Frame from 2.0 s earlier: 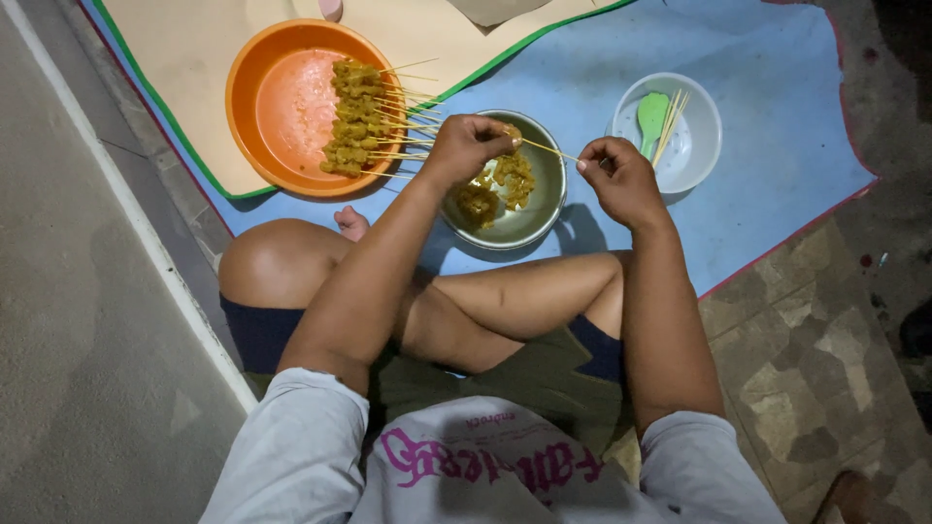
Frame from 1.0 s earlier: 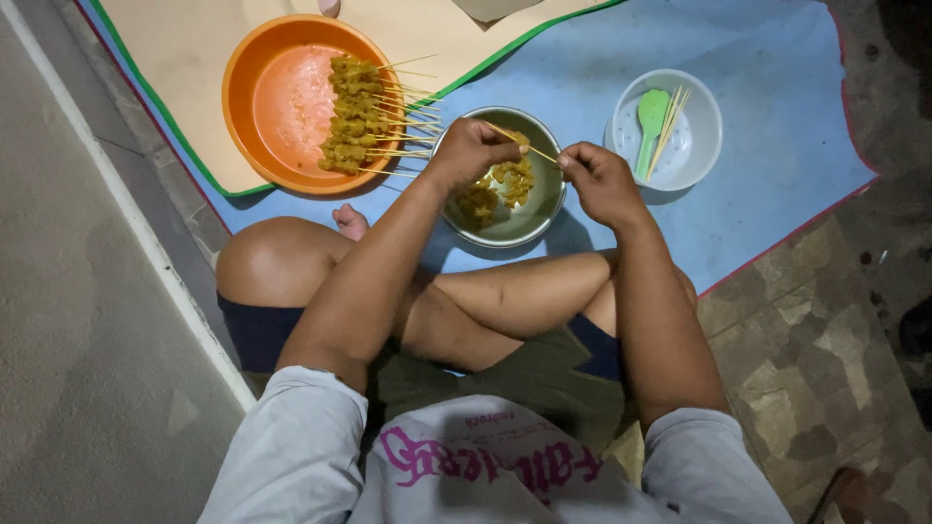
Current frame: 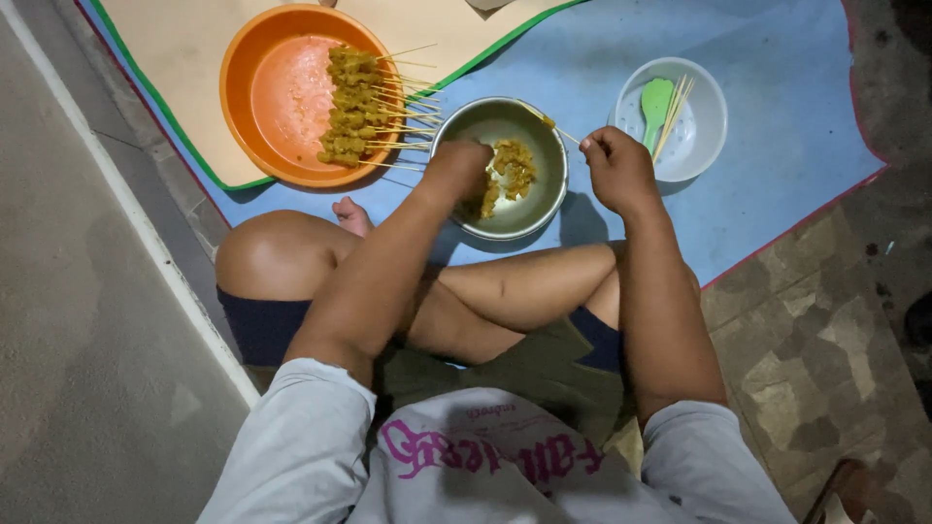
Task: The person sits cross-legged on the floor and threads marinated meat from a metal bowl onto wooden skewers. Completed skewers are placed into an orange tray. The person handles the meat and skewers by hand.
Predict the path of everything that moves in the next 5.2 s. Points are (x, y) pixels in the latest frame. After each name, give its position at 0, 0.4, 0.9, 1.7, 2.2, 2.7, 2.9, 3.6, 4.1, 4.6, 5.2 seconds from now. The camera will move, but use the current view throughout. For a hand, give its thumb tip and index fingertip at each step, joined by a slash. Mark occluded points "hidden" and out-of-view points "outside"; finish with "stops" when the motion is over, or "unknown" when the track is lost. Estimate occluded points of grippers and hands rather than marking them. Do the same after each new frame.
marinated meat piece: hidden hidden hidden hidden hidden hidden hidden (492, 146) (491, 112) (487, 99) (492, 102)
left hand: (486, 179)/(486, 165) (498, 188)/(498, 176) (496, 196)/(490, 188) (487, 191)/(477, 187) (493, 191)/(491, 181) (502, 181)/(491, 158) (492, 180)/(493, 165) (495, 160)/(495, 145) (483, 125)/(485, 96) (489, 100)/(481, 83) (488, 104)/(485, 89)

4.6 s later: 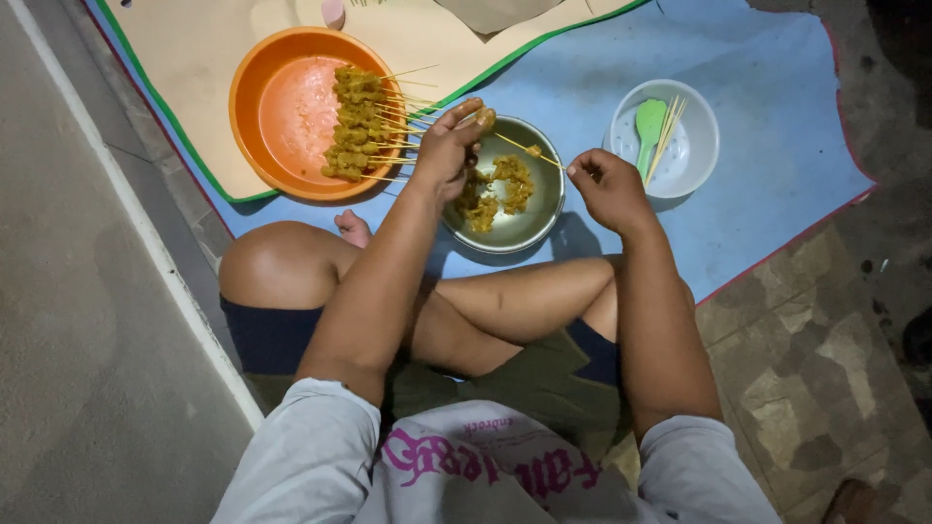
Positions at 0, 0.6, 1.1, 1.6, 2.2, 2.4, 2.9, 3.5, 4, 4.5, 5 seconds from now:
left hand: (487, 118)/(479, 102) (486, 123)/(483, 109) (487, 120)/(483, 109) (492, 123)/(488, 108) (489, 119)/(486, 105) (491, 122)/(487, 106) (502, 127)/(495, 108) (493, 117)/(491, 108) (484, 114)/(488, 113) (498, 129)/(498, 124) (493, 124)/(499, 119)

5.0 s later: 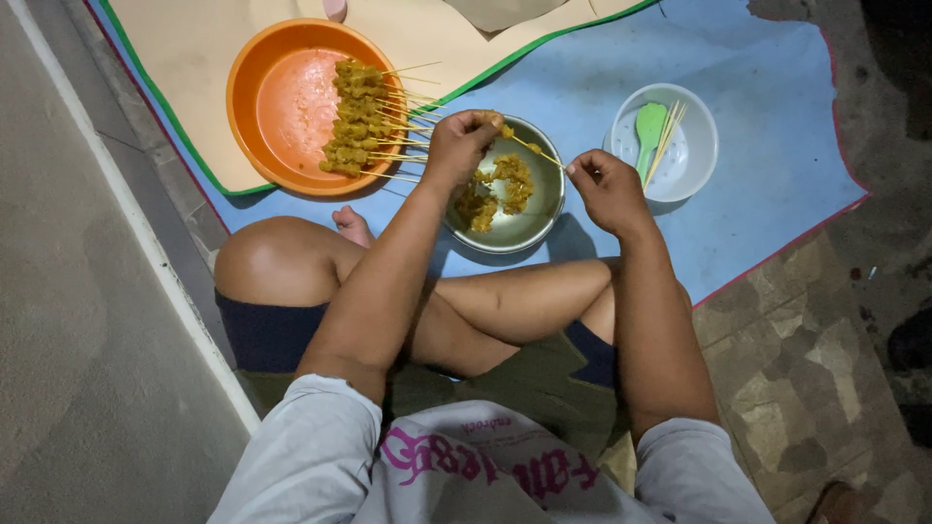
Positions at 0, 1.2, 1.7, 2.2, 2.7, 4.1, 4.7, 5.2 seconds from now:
marinated meat piece: (504, 128) (518, 136) (522, 140) (528, 138) (537, 137) stops
left hand: (497, 124)/(503, 119) (518, 139)/(513, 139) (523, 142)/(517, 142) (507, 128)/(510, 126) (501, 181)/(494, 168) (500, 201)/(496, 186) (499, 205)/(497, 183) (494, 196)/(490, 191)

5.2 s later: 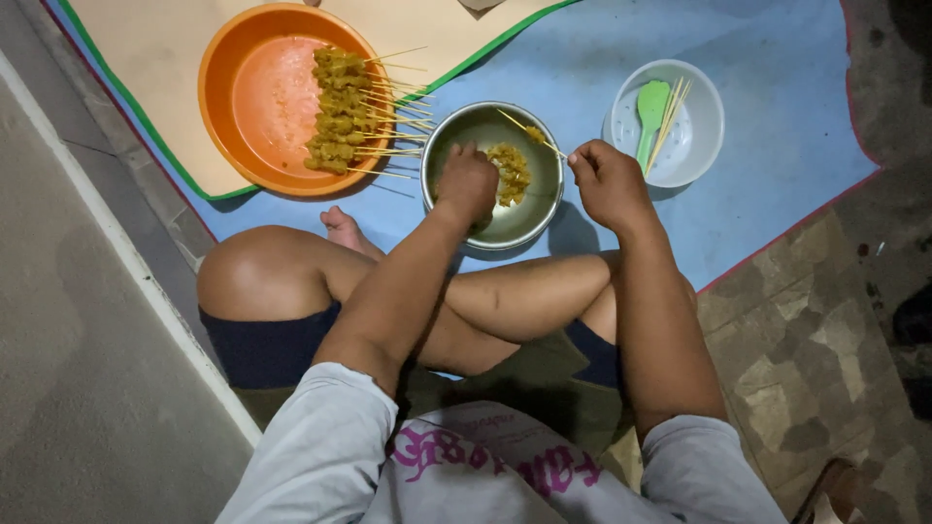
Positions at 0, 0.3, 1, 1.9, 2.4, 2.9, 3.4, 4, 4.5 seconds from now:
wooden skewer: (536, 135) (537, 134) (535, 136) (535, 136) (548, 135) (555, 134) (542, 147) (544, 155) (548, 154)
small marinated meat piece: (540, 138) (542, 137) (540, 139) (539, 139) (549, 136) (557, 134) (548, 150) stops
marinated meat piece: (533, 132) (535, 131) (533, 133) (532, 133) (544, 130) (549, 128) (537, 147) (541, 155) (543, 153)
marinated meat piece: hidden hidden hidden hidden (491, 158) (489, 142) stops
left hand: (489, 189)/(484, 183) (485, 175)/(480, 166) (477, 168)/(471, 169) (480, 178)/(478, 176) (496, 165)/(495, 158) (490, 166)/(500, 137) (496, 154)/(493, 134) (496, 152)/(492, 144) (491, 149)/(488, 146)
right hand: (579, 155)/(573, 167) (580, 155)/(575, 164) (579, 157)/(572, 168) (579, 156)/(574, 169) (588, 154)/(582, 166) (597, 154)/(591, 161) (588, 157)/(585, 161) (593, 159)/(587, 163) (598, 158)/(593, 162)

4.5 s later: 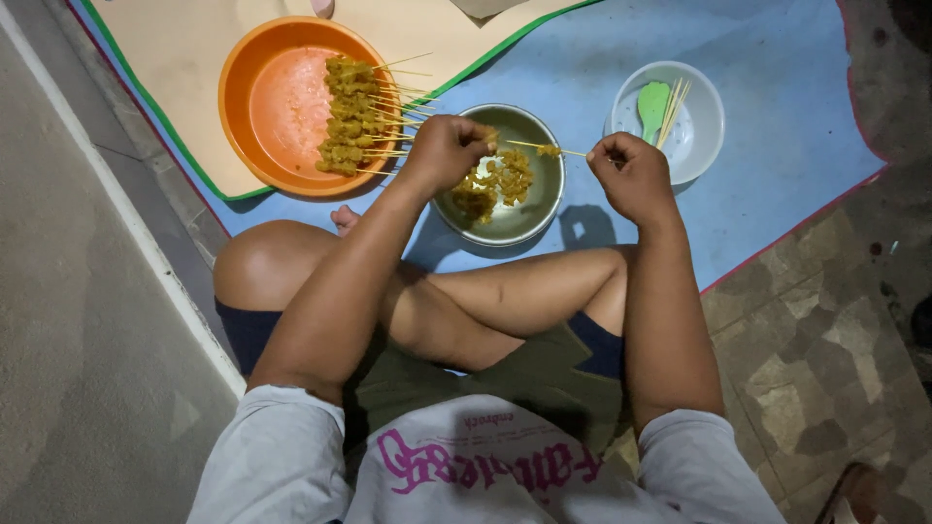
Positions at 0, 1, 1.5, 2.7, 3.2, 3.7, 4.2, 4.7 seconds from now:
wooden skewer: (549, 150) (544, 149) (544, 152) (532, 162) (527, 166) (526, 158) (543, 147) (544, 150)
small marinated meat piece: (553, 151) (550, 150) (550, 153) (535, 160) (528, 166) (530, 160) (548, 147) (548, 150)
marinated meat piece: (545, 150) (540, 150) (541, 152) (526, 159) (519, 165) (520, 157) (541, 145) (541, 147)
marinated meat piece: (489, 138) (493, 140) (496, 145) (507, 157) (509, 164) (507, 156) (531, 143) (532, 146)
left hand: (494, 147)/(491, 144) (494, 143)/(496, 142) (494, 151)/(494, 153) (503, 161)/(498, 159) (505, 169)/(505, 160) (498, 170)/(505, 145) (471, 157)/(477, 142) (478, 217)/(472, 205)
right hand: (598, 153)/(593, 157) (590, 155)/(587, 159) (589, 158)/(586, 161) (576, 163)/(571, 175) (567, 164)/(563, 181) (568, 157)/(565, 176) (588, 155)/(586, 158) (589, 153)/(587, 164)

